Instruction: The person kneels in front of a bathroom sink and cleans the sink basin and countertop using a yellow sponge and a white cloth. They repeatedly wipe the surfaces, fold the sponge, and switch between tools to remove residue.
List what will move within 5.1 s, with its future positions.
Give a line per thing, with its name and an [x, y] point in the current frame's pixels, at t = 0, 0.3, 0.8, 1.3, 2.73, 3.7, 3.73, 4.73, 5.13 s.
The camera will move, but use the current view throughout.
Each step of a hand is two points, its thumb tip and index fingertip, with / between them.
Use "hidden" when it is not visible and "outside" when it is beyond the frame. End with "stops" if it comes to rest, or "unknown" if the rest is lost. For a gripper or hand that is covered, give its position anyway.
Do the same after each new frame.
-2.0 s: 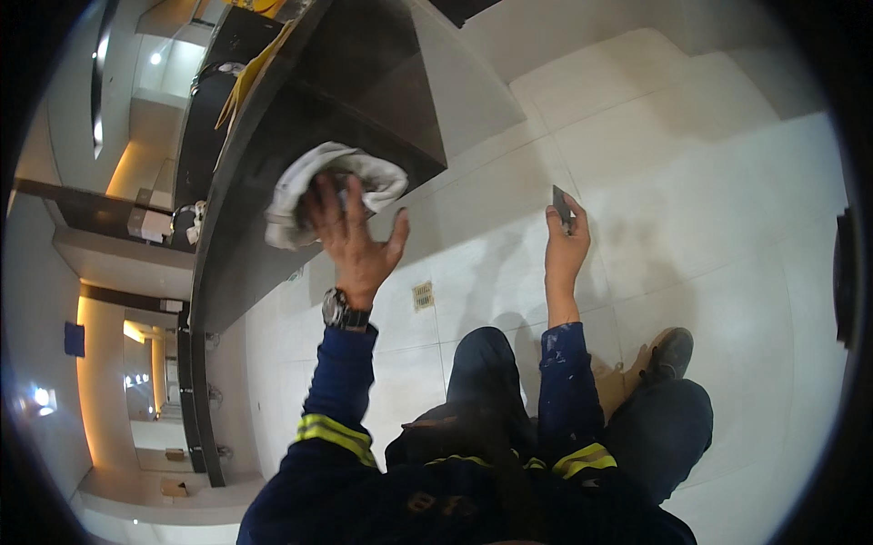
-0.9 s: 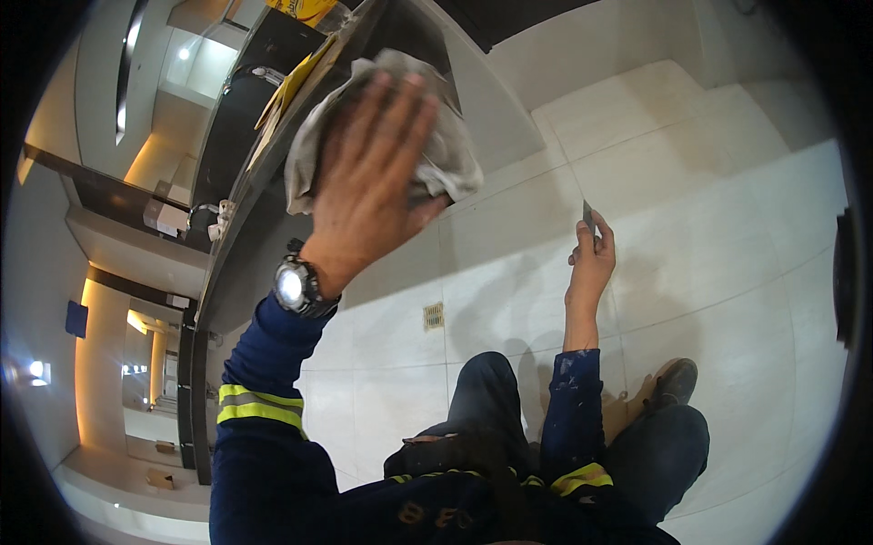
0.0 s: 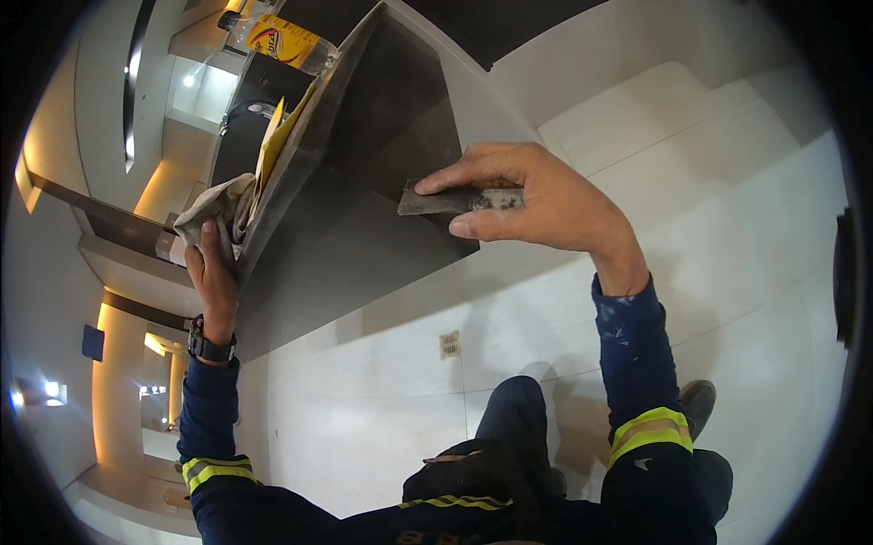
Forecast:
white cloth rag: [218, 211] [215, 217] [211, 214] [213, 214] [202, 214] [202, 219] [202, 218] [205, 210] [206, 208]
flat metal scraper blade: [450, 202] [429, 190] [390, 164] [393, 169] [422, 175] [417, 165] [419, 174] [372, 149] [387, 161]
left hand: [207, 222]/[219, 225] [200, 228]/[211, 220] [200, 229]/[208, 222] [200, 222]/[213, 217] [193, 229]/[200, 217] [194, 232]/[202, 219] [195, 232]/[202, 219] [195, 228]/[202, 218] [198, 223]/[207, 213]
right hand: [457, 229]/[430, 195] [432, 218]/[411, 178] [390, 194]/[376, 158] [392, 187]/[374, 153] [438, 207]/[409, 175] [427, 203]/[404, 169] [427, 205]/[406, 170] [376, 188]/[361, 147] [398, 198]/[379, 158]

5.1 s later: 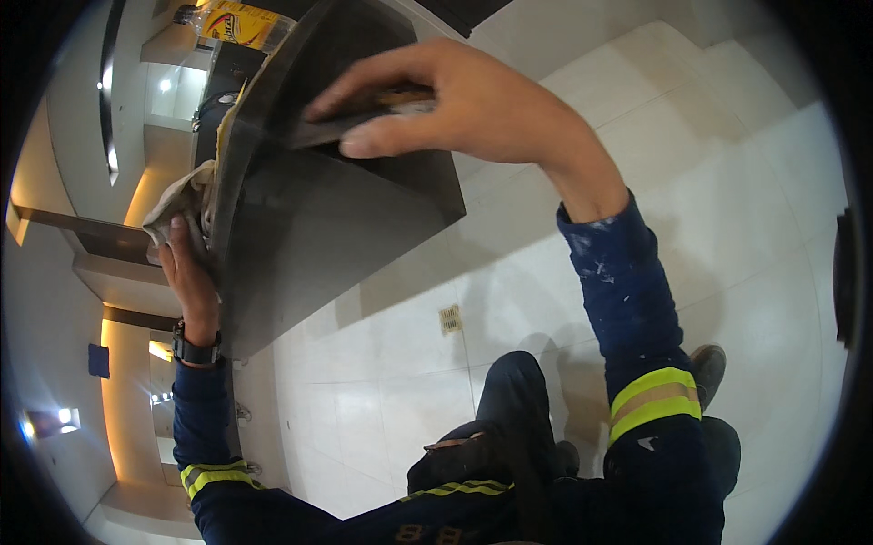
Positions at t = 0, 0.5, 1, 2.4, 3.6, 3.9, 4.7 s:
white cloth rag: [181, 204] [173, 208] [161, 219] [146, 307] [369, 232] [334, 174] [365, 182]
flat metal scraper blade: [352, 125] [523, 186] [458, 163] [667, 57] [670, 88] [662, 98] [645, 114]
left hand: [174, 220]/[184, 209] [166, 229]/[172, 221] [163, 230]/[170, 220] [252, 259]/[202, 244] [392, 263]/[392, 207] [374, 232]/[336, 150] [397, 234]/[414, 178]
right hand: [365, 164]/[345, 124] [524, 220]/[502, 185] [465, 194]/[447, 163] [675, 74]/[657, 58] [692, 102]/[671, 83] [678, 112]/[657, 90] [658, 128]/[638, 99]

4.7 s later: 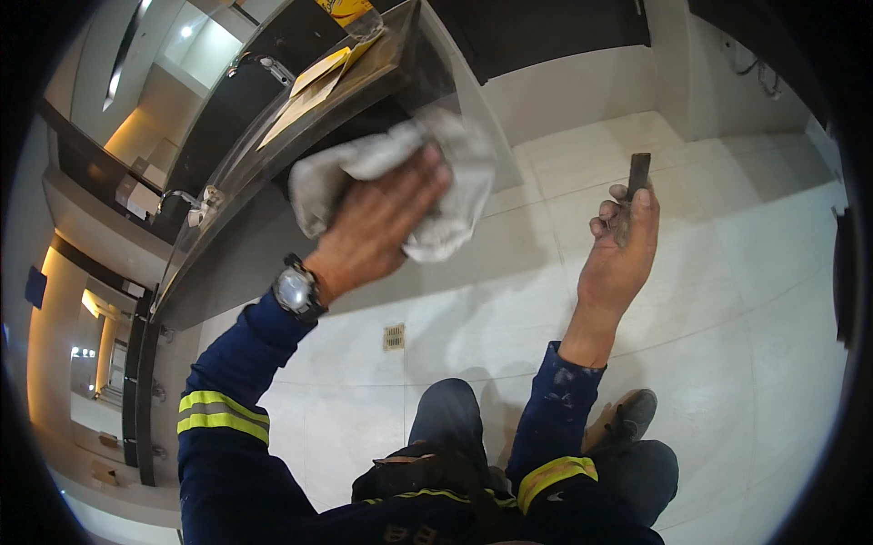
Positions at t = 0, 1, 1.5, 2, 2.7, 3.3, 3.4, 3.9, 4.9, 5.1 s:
white cloth rag: [396, 177] [218, 145] [244, 132] [244, 129] [246, 131] [245, 123] [239, 121] [222, 142] [212, 144] [214, 142]
yellow sanding sheet: [325, 68] [325, 68] [325, 68] [325, 68] [328, 68] outside [604, 144] [473, 241] [449, 222] [452, 231]
left hand: [403, 234]/[445, 186] [203, 149]/[206, 132] [223, 142]/[227, 125] [220, 141]/[225, 126] [229, 142]/[236, 124] [228, 140]/[236, 128] [223, 141]/[231, 130] [199, 153]/[213, 150] [194, 156]/[208, 152] [194, 158]/[208, 152]
right hand: [646, 193]/[634, 172] [396, 69]/[407, 21] [473, 231]/[510, 195] [492, 205]/[516, 181] [347, 75]/[360, 33] outside [642, 108]/[641, 91] [485, 201]/[503, 197] [461, 210]/[491, 211] [459, 199]/[491, 205]

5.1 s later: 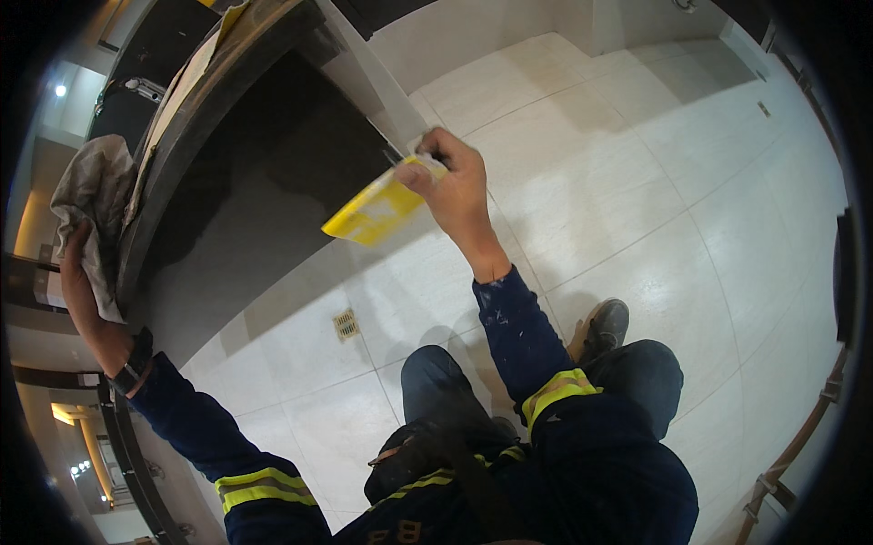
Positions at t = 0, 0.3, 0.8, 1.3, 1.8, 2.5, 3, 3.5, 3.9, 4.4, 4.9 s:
white cloth rag: [96, 198] [101, 195] [113, 176] [117, 170] stops
yellow sanding sheet: [379, 204] [437, 212] [418, 154] [422, 158] [420, 168] [385, 192] [374, 177] [358, 145] [344, 151] [306, 145] [331, 137]
left hand: [80, 227]/[94, 212] [86, 220]/[99, 206] [95, 206]/[107, 188] [99, 200]/[109, 182] stops
right hand: [378, 166]/[413, 162] [476, 172]/[477, 179] [402, 210]/[427, 192] [383, 183]/[435, 110] [393, 173]/[430, 101] [323, 216]/[425, 141] [314, 204]/[415, 119] [297, 185]/[407, 93] [285, 188]/[385, 85] [272, 185]/[335, 60] [280, 180]/[370, 64]

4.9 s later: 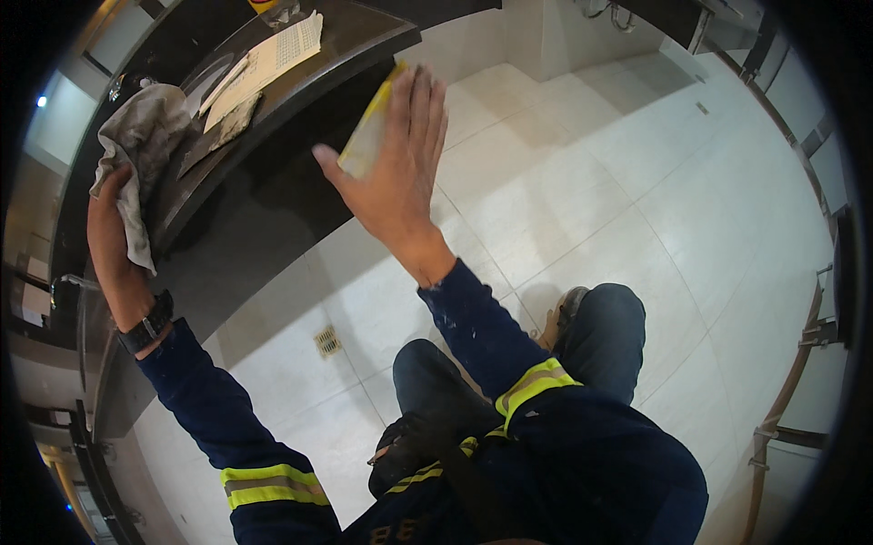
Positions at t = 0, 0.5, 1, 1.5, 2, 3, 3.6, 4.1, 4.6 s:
white cloth rag: [140, 143] [137, 146] [132, 153] [126, 159] [123, 162] [118, 169] [108, 171] [115, 167] [125, 156]
yellow sanding sheet: [370, 125] [373, 146] [495, 101] [411, 96] [414, 111] [421, 145] [397, 122] [466, 130] [392, 97]
left hand: [121, 166]/[131, 155] [117, 170]/[127, 161] [114, 176]/[123, 168] [108, 182]/[118, 176] [107, 180]/[118, 178] [97, 190]/[107, 187] [96, 189]/[104, 186] [97, 189]/[106, 184] [105, 180]/[116, 170]
right hand: [319, 159]/[408, 75] [322, 170]/[410, 95] [506, 105]/[488, 85] [385, 92]/[408, 74] [386, 101]/[412, 87] [390, 137]/[411, 118] [378, 133]/[399, 103] [464, 143]/[468, 116] [389, 113]/[401, 73]

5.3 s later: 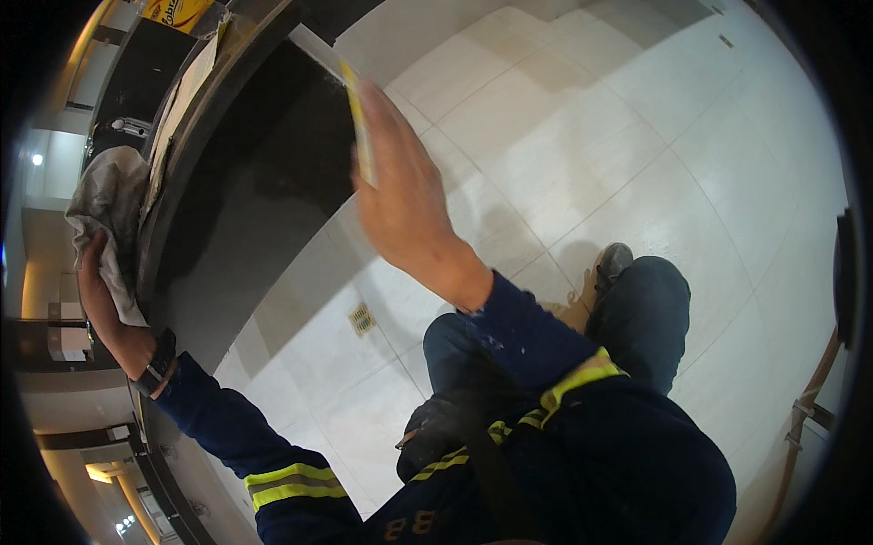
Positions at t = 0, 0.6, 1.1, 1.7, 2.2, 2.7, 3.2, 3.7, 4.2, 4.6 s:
yellow sanding sheet: [360, 125] [381, 147] [387, 157] [330, 91] [358, 83] [384, 129] [400, 156] [386, 140] [350, 114] [364, 113]
right hand: [359, 162]/[368, 89] [362, 189]/[394, 122] [350, 205]/[381, 146] [292, 161]/[319, 76] [318, 147]/[360, 72] [351, 181]/[385, 119] [366, 197]/[399, 133] [364, 185]/[392, 118] [335, 148]/[355, 69] [353, 138]/[357, 73]

